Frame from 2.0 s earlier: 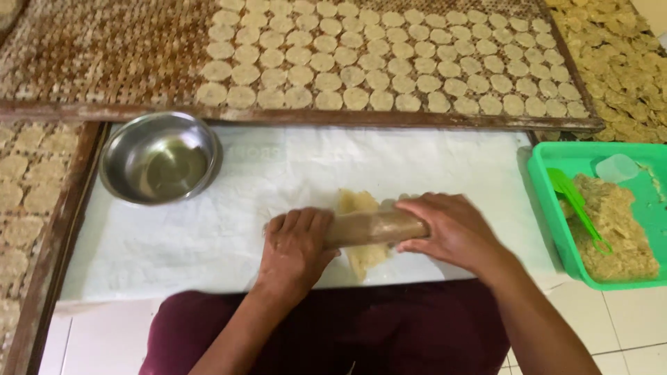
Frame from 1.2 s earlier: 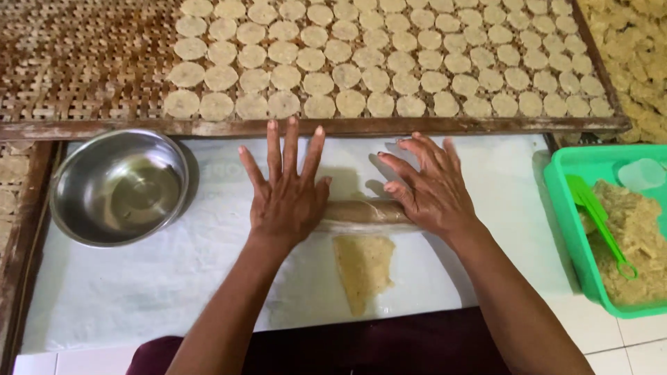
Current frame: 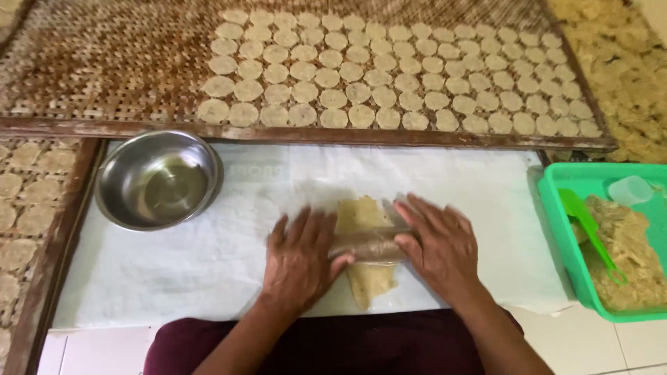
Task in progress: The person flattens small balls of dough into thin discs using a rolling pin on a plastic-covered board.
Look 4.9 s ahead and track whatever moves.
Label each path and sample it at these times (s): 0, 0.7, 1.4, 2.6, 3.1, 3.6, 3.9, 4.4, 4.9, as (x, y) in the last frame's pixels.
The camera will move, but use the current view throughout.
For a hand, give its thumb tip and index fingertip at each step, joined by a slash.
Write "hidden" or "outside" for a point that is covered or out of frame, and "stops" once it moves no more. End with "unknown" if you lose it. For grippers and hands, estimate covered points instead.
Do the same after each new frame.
plastic-wrapped wooden rolling pin: (367, 246) (367, 211) (368, 253) (368, 216) (376, 247) (372, 209) (369, 187) (367, 183) (369, 194)
left hand: (349, 258)/(331, 215) (341, 199)/(329, 156) (350, 279)/(336, 224) (337, 195)/(326, 149) (344, 260)/(324, 215) (342, 170)/(325, 132) (324, 133)/(327, 106) (314, 140)/(332, 99) (331, 152)/(328, 106)
right hand: (396, 231)/(397, 202) (389, 193)/(385, 158) (391, 268)/(394, 225) (387, 196)/(382, 161) (390, 258)/(402, 208) (394, 167)/(397, 138) (396, 131)/(396, 121) (387, 133)/(387, 118) (383, 151)/(384, 121)

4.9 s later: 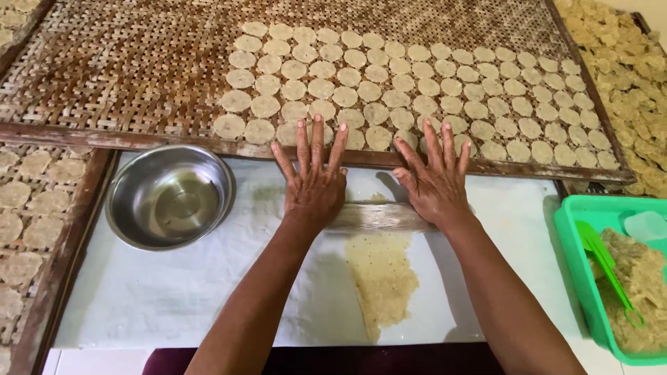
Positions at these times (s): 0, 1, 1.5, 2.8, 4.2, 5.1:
plastic-wrapped wooden rolling pin: (379, 217) (386, 264) (384, 248) (378, 281) (380, 244) (386, 285)
left hand: (343, 172)/(343, 127) (350, 270)/(335, 231) (353, 240)/(335, 198) (357, 290)/(331, 239) (341, 226)/(325, 184) (350, 302)/(328, 258)
right hand: (396, 174)/(398, 143) (408, 258)/(417, 218) (403, 227)/(410, 188) (402, 267)/(401, 225) (397, 225)/(396, 186) (410, 297)/(423, 243)

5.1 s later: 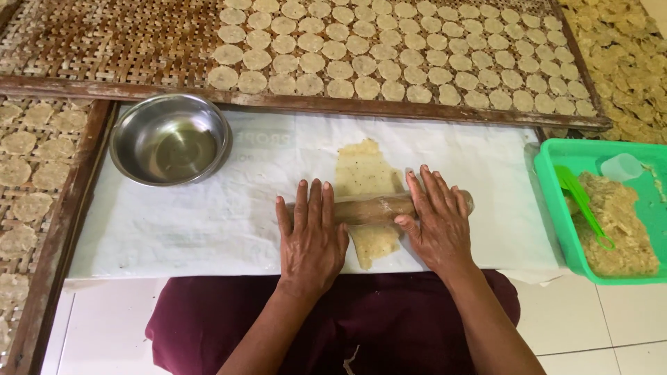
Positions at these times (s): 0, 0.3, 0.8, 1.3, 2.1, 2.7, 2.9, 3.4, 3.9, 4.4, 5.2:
plastic-wrapped wooden rolling pin: (376, 210) (375, 216) (366, 195) (364, 172) (374, 215) (368, 217) (369, 196) (375, 209) (378, 224) (373, 222) (367, 175)
left hand: (344, 226)/(323, 186) (343, 245)/(323, 203) (336, 205)/(315, 166) (332, 148)/(313, 106) (325, 229)/(329, 187) (334, 214)/(318, 178) (327, 176)/(315, 134) (335, 196)/(317, 159) (340, 224)/(320, 190) (339, 227)/(318, 188) (315, 134)/(311, 91)
right hand: (398, 219)/(410, 175) (402, 235)/(413, 191) (389, 189)/(401, 154) (382, 140)/(386, 107) (404, 233)/(398, 187) (391, 195)/(389, 165) (389, 160)/(389, 128) (392, 185)/(389, 155) (402, 203)/(399, 178) (397, 206)/(401, 173) (376, 125)/(378, 99)

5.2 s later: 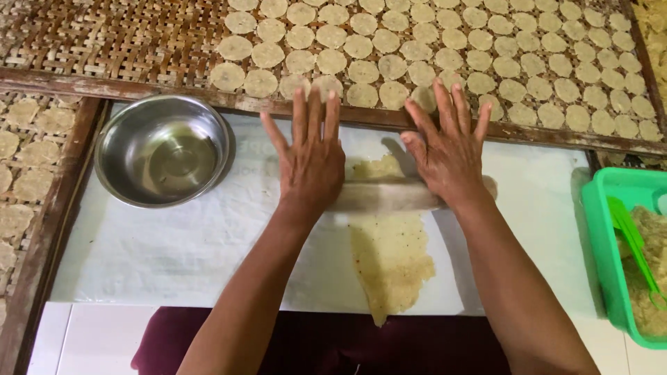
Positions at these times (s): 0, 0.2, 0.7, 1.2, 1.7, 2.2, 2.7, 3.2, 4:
plastic-wrapped wooden rolling pin: (388, 195) (389, 216) (399, 243) (389, 180) (388, 162) (393, 192) (409, 221) (407, 232) (398, 232)
left hand: (330, 142)/(328, 93) (349, 189)/(331, 142) (360, 265)/(358, 218) (367, 156)/(348, 102) (362, 133)/(354, 83) (363, 182)/(343, 137) (376, 260)/(360, 209) (364, 282)/(360, 237) (355, 275)/(357, 232)
right hand: (404, 137)/(408, 103) (411, 179)/(412, 140) (421, 267)/(420, 212) (413, 149)/(415, 108) (409, 120)/(416, 82) (414, 172)/(419, 129) (432, 242)/(447, 190) (434, 270)/(446, 216) (415, 173)/(395, 170)

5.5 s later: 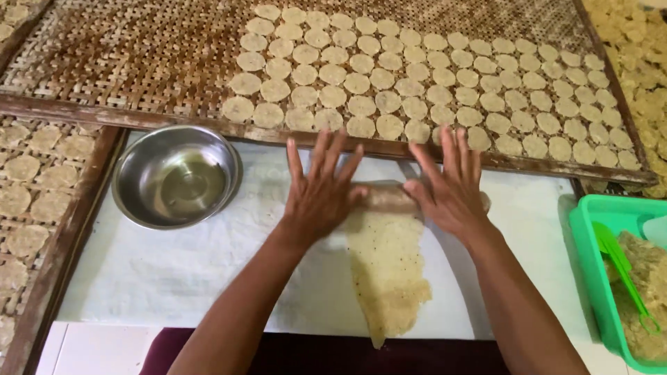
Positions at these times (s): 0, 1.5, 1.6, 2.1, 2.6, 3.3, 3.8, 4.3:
plastic-wrapped wooden rolling pin: (389, 198) (393, 235) (393, 242) (394, 275) (397, 264) (395, 229) (399, 250) (400, 280)
left hand: (366, 198)/(356, 159) (347, 254)/(352, 208) (343, 259)/(350, 218) (369, 286)/(355, 237) (363, 244)/(361, 202) (365, 194)/(354, 152) (367, 236)/(352, 197) (365, 304)/(351, 254)
right hand: (406, 191)/(410, 153) (422, 258)/(420, 211) (428, 272)/(424, 224) (427, 287)/(429, 246) (430, 247)/(427, 214) (425, 192)/(426, 160) (423, 234)/(424, 196) (427, 288)/(439, 242)

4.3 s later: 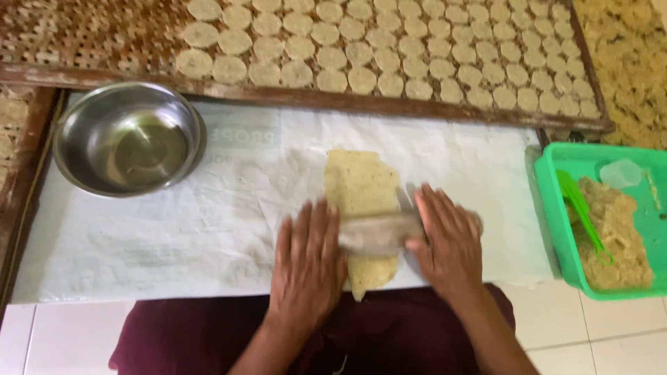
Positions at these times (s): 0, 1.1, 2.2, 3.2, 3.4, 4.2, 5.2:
plastic-wrapped wooden rolling pin: (379, 232) (371, 170) (385, 237) (361, 145) (366, 167) (379, 215) (378, 221)
left hand: (345, 257)/(329, 209) (336, 132)/(322, 82) (353, 284)/(330, 233) (308, 83)/(330, 37) (332, 140)/(319, 89) (341, 241)/(325, 197) (333, 210)/(320, 174)
right hand: (406, 239)/(417, 193) (388, 128)/(392, 93) (408, 254)/(415, 197) (377, 74)/(381, 53) (382, 130)/(386, 91) (397, 161)/(366, 148) (378, 213)/(378, 193)

